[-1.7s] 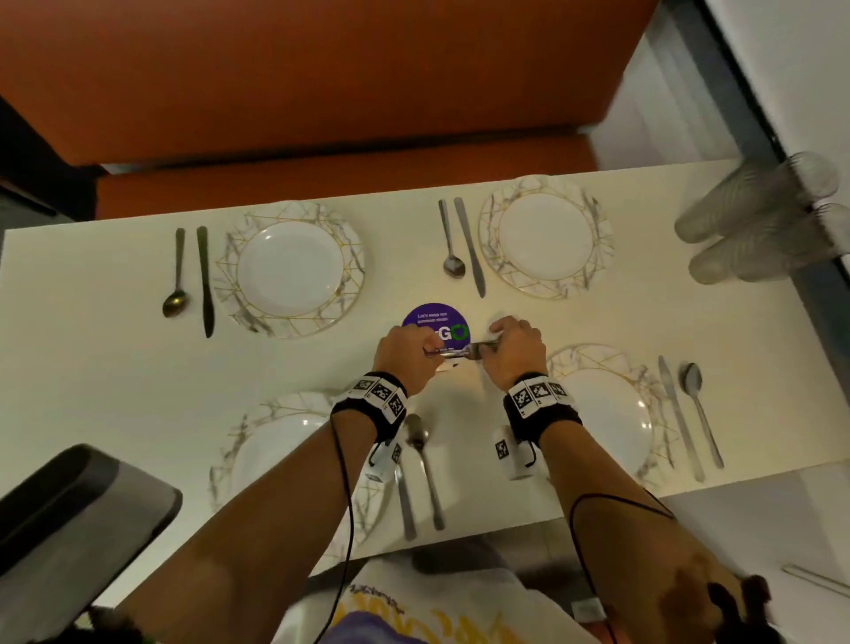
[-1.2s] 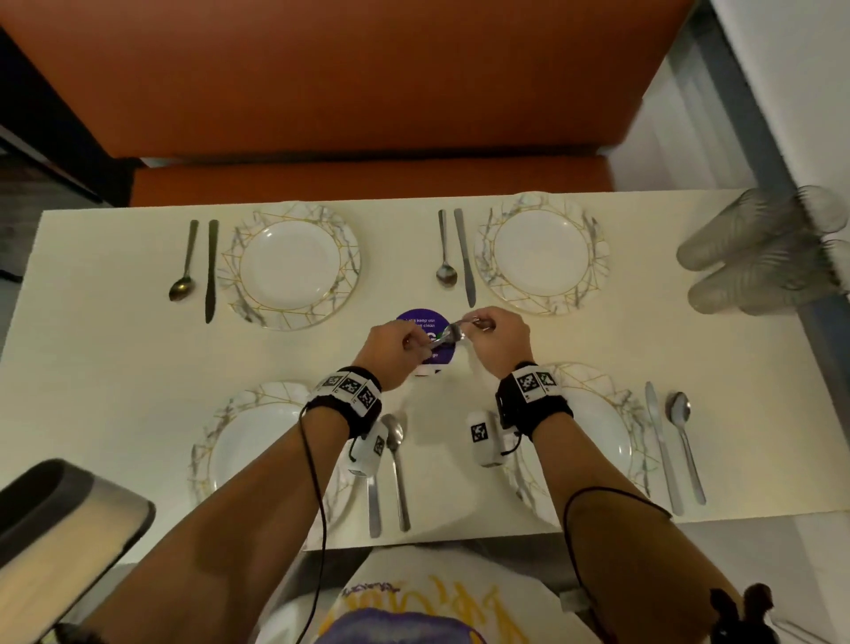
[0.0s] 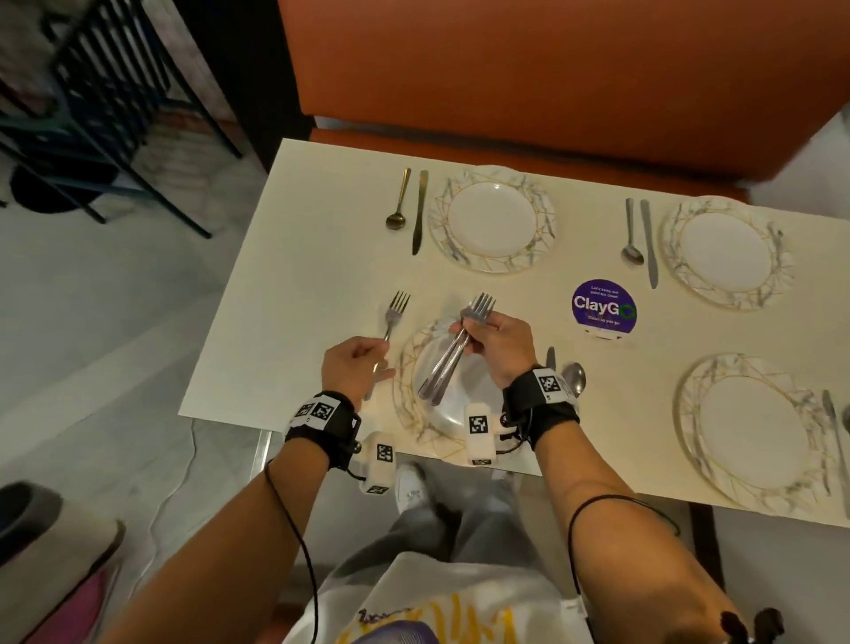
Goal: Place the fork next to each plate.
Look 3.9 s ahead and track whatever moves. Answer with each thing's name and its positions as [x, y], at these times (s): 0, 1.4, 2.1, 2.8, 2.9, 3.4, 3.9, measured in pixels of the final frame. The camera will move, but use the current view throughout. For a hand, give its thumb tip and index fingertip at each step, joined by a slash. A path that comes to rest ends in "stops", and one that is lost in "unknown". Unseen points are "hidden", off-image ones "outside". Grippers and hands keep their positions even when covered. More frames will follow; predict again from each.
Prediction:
silver fork: [385, 340] [383, 374] stops
silver fork: [457, 348] [495, 363] [658, 390] [653, 417] [654, 418] [657, 421] [659, 424]
silver fork: [457, 348] [501, 366] [750, 390] [779, 404] [784, 405] [794, 410] [799, 408]
silver fork: [457, 348] [495, 363] [706, 390] [732, 404] [736, 405] [744, 408] [747, 405]
left hand: [385, 350]/[388, 349] [470, 327]/[470, 331] [652, 355]/[652, 357] [646, 385]/[651, 388] [646, 385]/[653, 387] [655, 385]/[656, 387] [674, 366]/[667, 375]
right hand: [466, 323]/[461, 318] [505, 338]/[499, 336] [707, 364]/[703, 360] [735, 377]/[737, 375] [739, 378]/[740, 376] [747, 380]/[747, 377] [753, 377]/[754, 374]

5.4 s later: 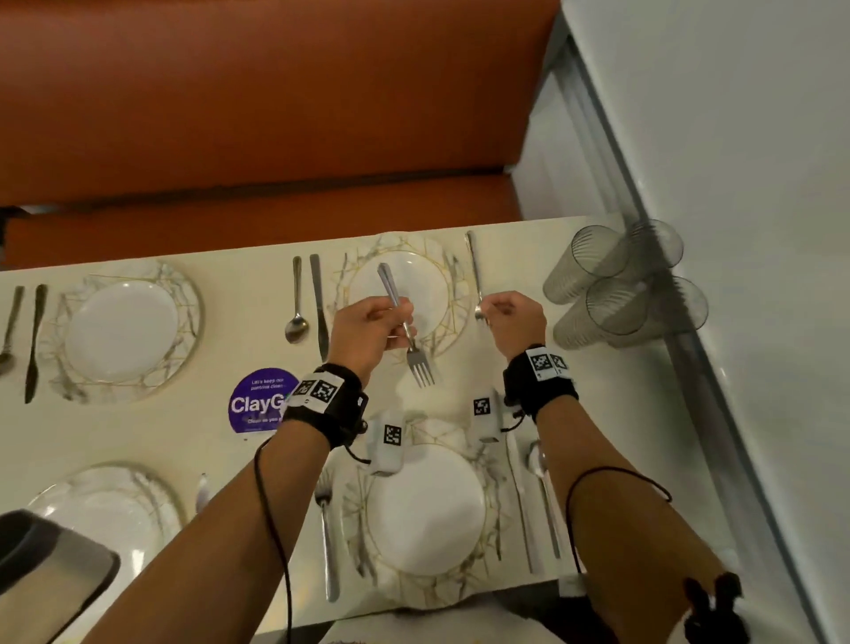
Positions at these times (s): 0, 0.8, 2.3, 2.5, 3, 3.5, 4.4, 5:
silver fork: [405, 325] [397, 329] [199, 363] [171, 346] [219, 312] stops
left hand: [407, 310]/[407, 310] [399, 315]/[399, 312] [186, 408]/[192, 397] [154, 391]/[161, 385] [145, 417]/[156, 413] [143, 419]/[155, 414] [148, 404]/[162, 400] [397, 354]/[409, 351]
right hand: [483, 306]/[481, 305] [492, 298]/[488, 299] [187, 366]/[197, 368] [159, 355]/[174, 352] [208, 315]/[216, 314] [211, 318]/[215, 320] [218, 327]/[208, 327] [480, 354]/[470, 349]

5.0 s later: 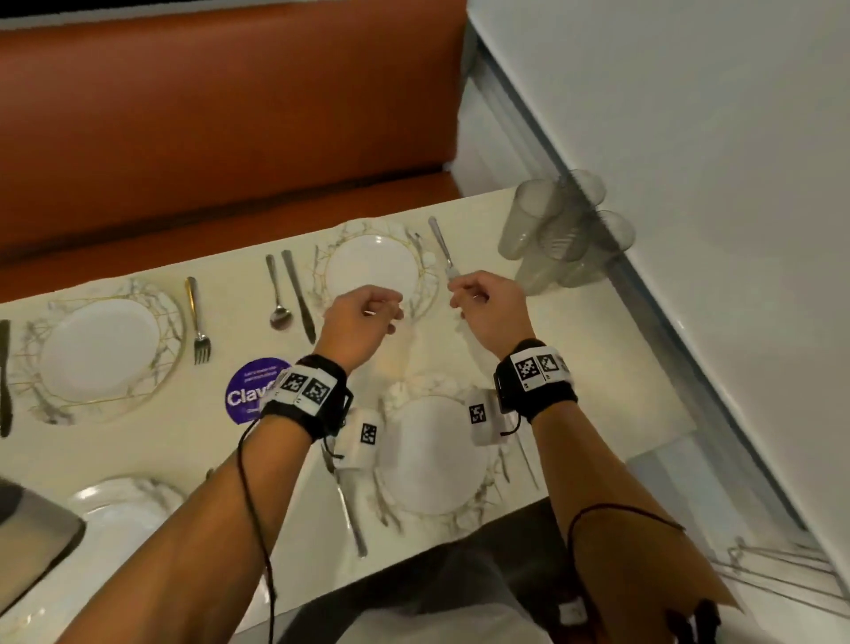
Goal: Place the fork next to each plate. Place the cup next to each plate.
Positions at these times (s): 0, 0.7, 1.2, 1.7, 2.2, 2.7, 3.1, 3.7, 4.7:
ribbed clear cup: [549, 256] [545, 251] [534, 263] [371, 314] [34, 432] outside outside [1, 451] [1, 451]
ribbed clear cup: [595, 248] [585, 247] [579, 262] [430, 298] [169, 403] [152, 424] [149, 433] [148, 442] [148, 442]
ribbed clear cup: [574, 202] [574, 202] [574, 202] [574, 202] [574, 202] [574, 202] [574, 202] [574, 202] [559, 210]
left hand: [389, 303]/[399, 300] [592, 264]/[534, 219] [583, 259]/[522, 228] [398, 310]/[339, 291] [25, 438]/outside outside outside outside [548, 218]/[528, 191]
right hand: [462, 292]/[452, 290] [595, 255]/[614, 210] [582, 263]/[613, 221] [417, 313]/[436, 254] [124, 447]/[146, 368] [105, 472]/[110, 390] [110, 490]/[111, 407] [100, 454]/[136, 375] [582, 214]/[586, 179]

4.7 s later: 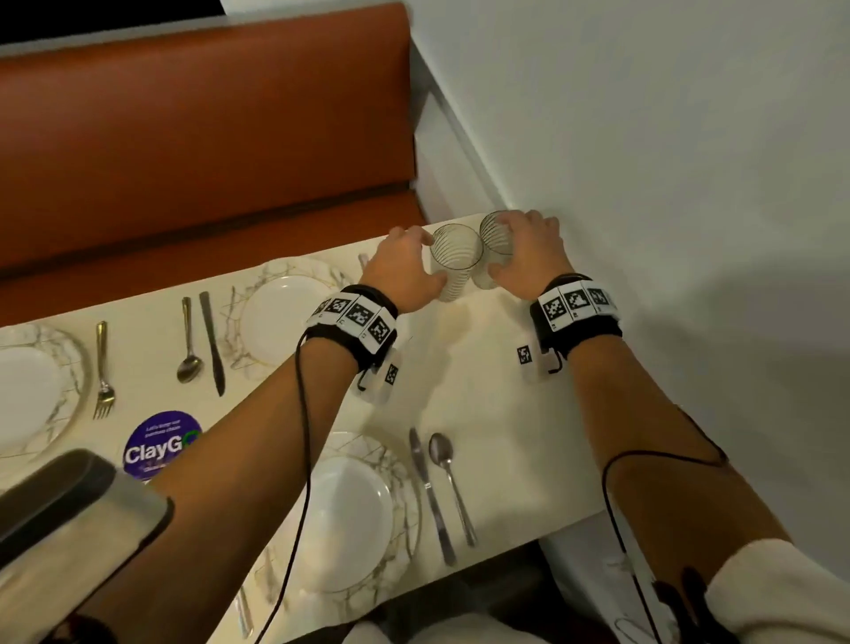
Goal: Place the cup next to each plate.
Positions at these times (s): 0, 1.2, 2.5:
ribbed clear cup: [454, 259] [332, 330] [253, 379]
ribbed clear cup: [495, 247] [425, 316] [402, 373]
left hand: [446, 275]/[430, 243] [334, 347]/[300, 297] [243, 426]/[200, 371]
right hand: [490, 268]/[499, 227] [404, 341]/[432, 284] [355, 419]/[383, 361]

